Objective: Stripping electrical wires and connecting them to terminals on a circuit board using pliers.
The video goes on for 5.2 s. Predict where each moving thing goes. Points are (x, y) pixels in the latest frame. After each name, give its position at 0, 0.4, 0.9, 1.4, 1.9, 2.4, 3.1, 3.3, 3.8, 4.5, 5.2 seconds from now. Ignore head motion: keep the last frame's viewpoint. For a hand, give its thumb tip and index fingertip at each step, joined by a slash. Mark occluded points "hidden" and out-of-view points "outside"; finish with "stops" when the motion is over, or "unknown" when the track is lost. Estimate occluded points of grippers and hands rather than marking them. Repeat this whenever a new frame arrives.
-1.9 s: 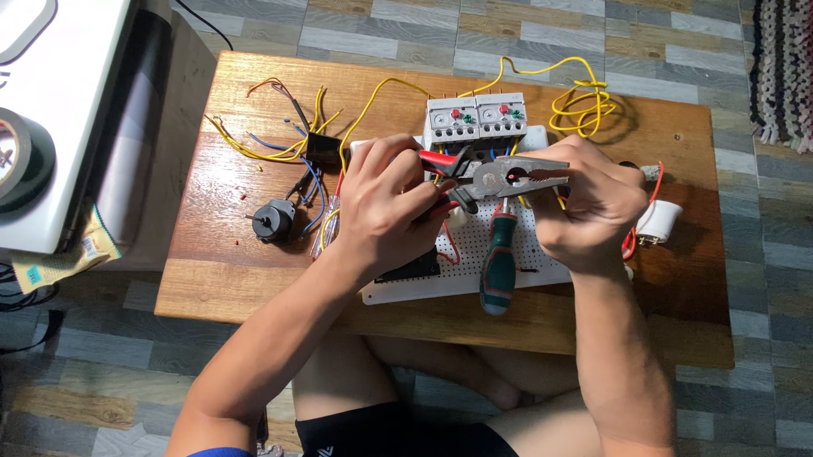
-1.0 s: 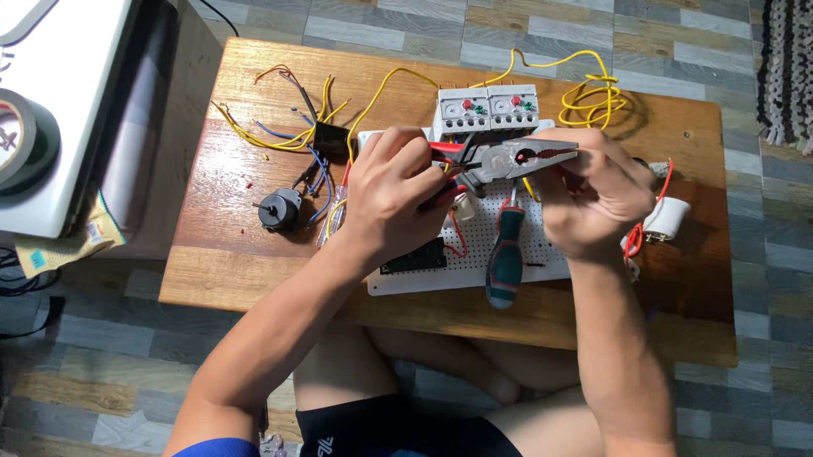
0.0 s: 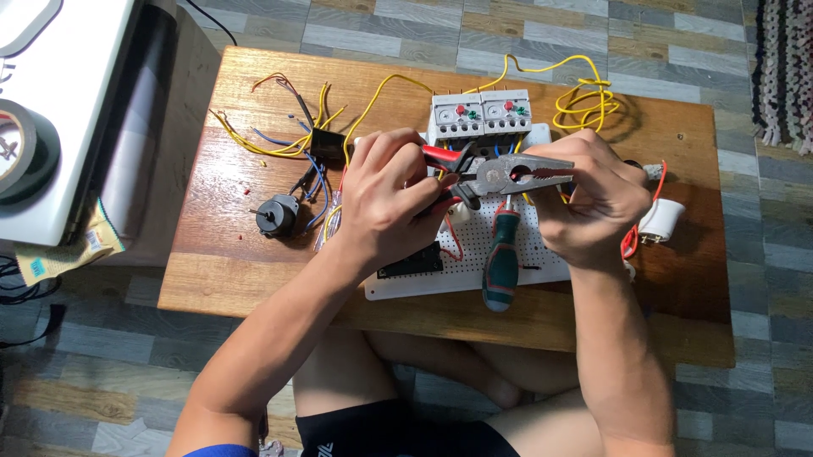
red and black handled pliers: (473, 176) (472, 179) (474, 181) (476, 185) (480, 193) (472, 187) (474, 187) (470, 176) (447, 151) (468, 180) (448, 152)
short red wire: (520, 174) (518, 175) (520, 176) (519, 182) (524, 192) (516, 185) (515, 183) (511, 169) (499, 144) (507, 186) (519, 146)
left hand: (454, 170)/(432, 195) (451, 175)/(438, 194) (447, 174)/(432, 192) (456, 182)/(432, 203) (454, 185)/(439, 206) (444, 181)/(431, 198) (453, 182)/(431, 212) (447, 172)/(428, 202) (426, 175)/(407, 193) (442, 179)/(418, 202) (438, 192)/(402, 201)
right hand: (524, 161)/(520, 166) (520, 165)/(521, 168) (521, 175)/(509, 163) (518, 171)/(521, 183) (521, 171)/(524, 181) (517, 180)/(507, 178) (522, 183)/(525, 194) (521, 173)/(526, 198) (535, 162)/(526, 156) (524, 186)/(519, 176) (537, 156)/(510, 140)

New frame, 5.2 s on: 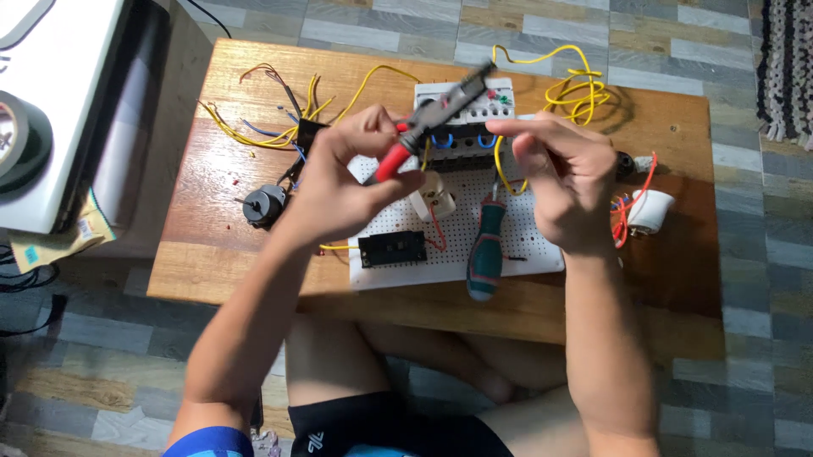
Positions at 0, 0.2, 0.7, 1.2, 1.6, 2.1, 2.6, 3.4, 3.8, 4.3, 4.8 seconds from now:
red and black handled pliers: (417, 129) (412, 121) (362, 147) (383, 159) (379, 136) stops
short red wire: (498, 127) (504, 118) (551, 152) (537, 159) (489, 156) (470, 170) (463, 175) (475, 168) (467, 170) (534, 176) (468, 180)
left hand: (421, 176)/(385, 186) (402, 156)/(383, 160) (348, 178)/(320, 180) (375, 183)/(354, 175) (416, 160)/(419, 157) (443, 162)/(448, 183) (448, 180)/(448, 186) (437, 167)/(452, 171) (432, 169)/(441, 177) (441, 177)/(441, 177) (444, 196)/(443, 191)
right hand: (515, 135)/(490, 121) (514, 135)/(501, 126) (518, 142)/(504, 124) (504, 151)/(492, 146) (494, 151)/(486, 145) (492, 157)/(466, 167) (472, 162)/(456, 165) (488, 171)/(475, 146) (489, 177)/(469, 160) (476, 181)/(456, 164) (478, 171)/(469, 165)

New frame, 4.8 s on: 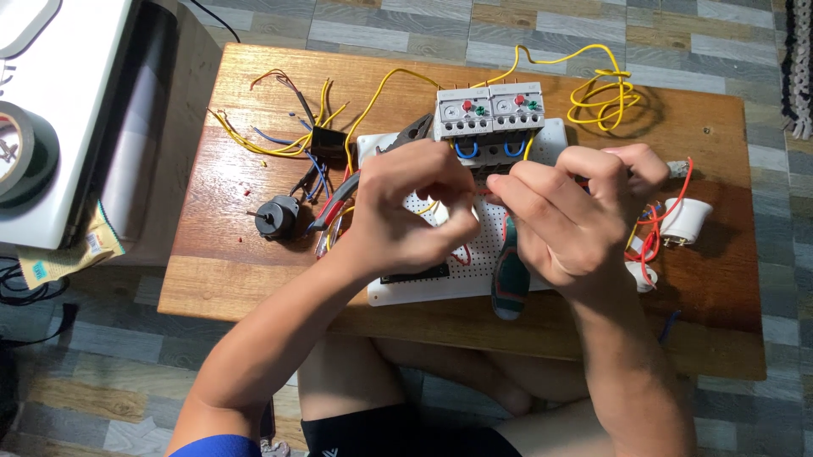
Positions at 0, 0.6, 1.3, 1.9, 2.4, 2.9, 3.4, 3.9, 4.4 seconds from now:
red and black handled pliers: (384, 155) (384, 155) (384, 155) (384, 155) (384, 155) (384, 155) (384, 155) (384, 155) (400, 179)
short red wire: (489, 192) (496, 192) (481, 191) (492, 201) (497, 194) (496, 193) (512, 183) (650, 173) (613, 169)
left hand: (463, 207)/(464, 203) (470, 207)/(475, 201) (467, 199)/(467, 200) (467, 208)/(469, 204) (462, 180)/(471, 185) (476, 200)/(478, 200) (467, 191)/(477, 182) (368, 169)/(336, 159) (369, 205)/(344, 169)
right hand: (501, 182)/(490, 176) (500, 184)/(499, 185) (490, 195)/(482, 175) (494, 184)/(497, 195) (491, 188)/(497, 183) (497, 185)/(498, 184) (513, 179)/(514, 188) (628, 142)/(594, 90) (682, 138)/(567, 138)

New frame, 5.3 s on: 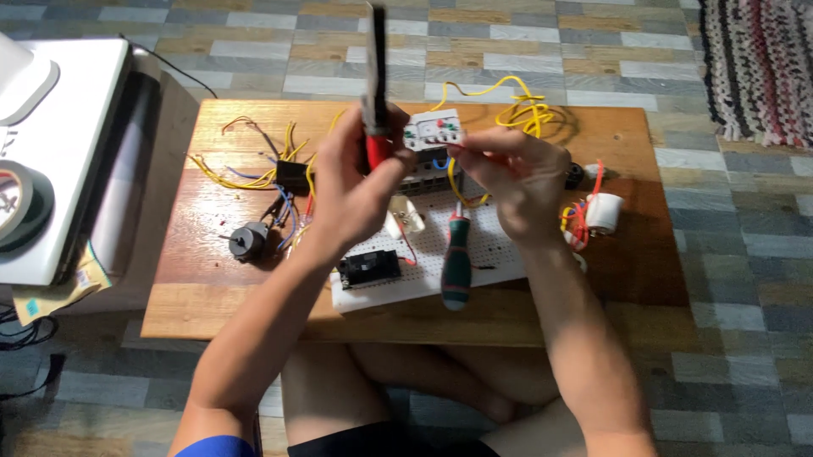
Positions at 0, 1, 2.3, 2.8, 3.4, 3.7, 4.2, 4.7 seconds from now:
red and black handled pliers: (376, 117) (399, 174) (405, 152) (417, 174) stops
short red wire: (489, 154) (517, 166) hidden (493, 181) (495, 184) (492, 179) stops
left hand: (412, 159)/(407, 124) (411, 199)/(400, 118) (444, 202)/(404, 201) (437, 204)/(413, 198) (434, 203)/(406, 203) stops
right hand: (455, 158)/(459, 142) (478, 182)/(486, 152) (507, 165)/(498, 166) (495, 190)/(503, 178) (496, 189)/(493, 177) (499, 194)/(492, 178) (492, 185)/(490, 182) (492, 184)/(494, 181)

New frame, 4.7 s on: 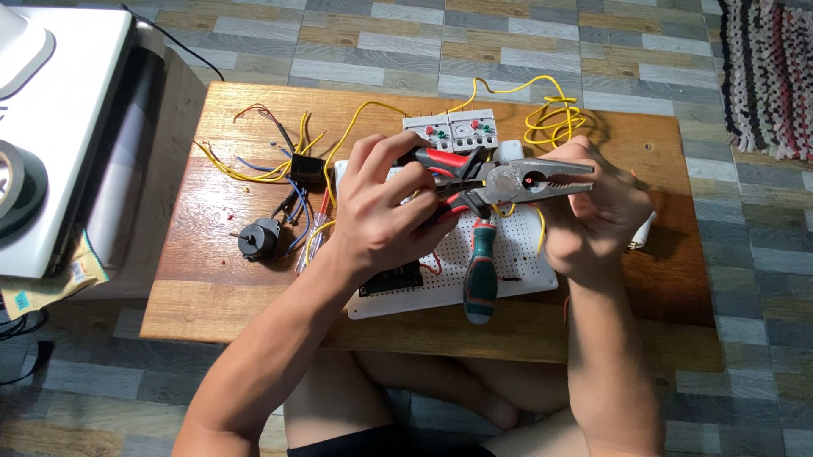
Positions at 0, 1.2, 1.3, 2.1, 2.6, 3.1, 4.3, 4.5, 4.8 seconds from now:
left hand: (461, 203)/(435, 202) (458, 183)/(427, 210) (458, 184)/(429, 209) (459, 182)/(434, 208) (455, 175)/(430, 203) (453, 178)/(431, 205) (453, 184)/(431, 202) (455, 185)/(431, 202) (456, 175)/(428, 205)
right hand: (531, 188)/(534, 185) (530, 175)/(540, 184) (528, 172)/(540, 183) (538, 165)/(547, 179) (539, 158)/(527, 171) (540, 163)/(528, 173) (545, 157)/(549, 170) (552, 157)/(541, 168) (545, 157)/(533, 174)

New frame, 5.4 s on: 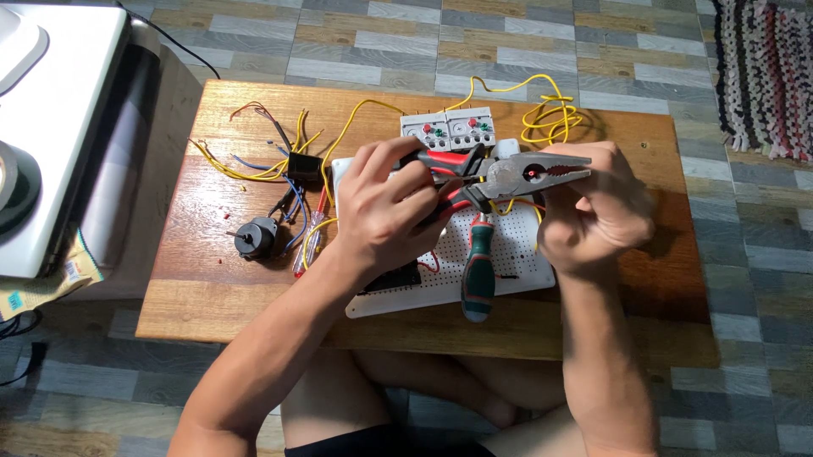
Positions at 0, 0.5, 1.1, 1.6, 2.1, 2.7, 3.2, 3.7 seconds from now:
right hand: (543, 178)/(542, 172) (549, 159)/(540, 172) (554, 160)/(538, 172) (543, 214)/(558, 201) (545, 217)/(571, 205) (542, 157)/(538, 175) (562, 161)/(548, 168) (555, 157)/(543, 174)

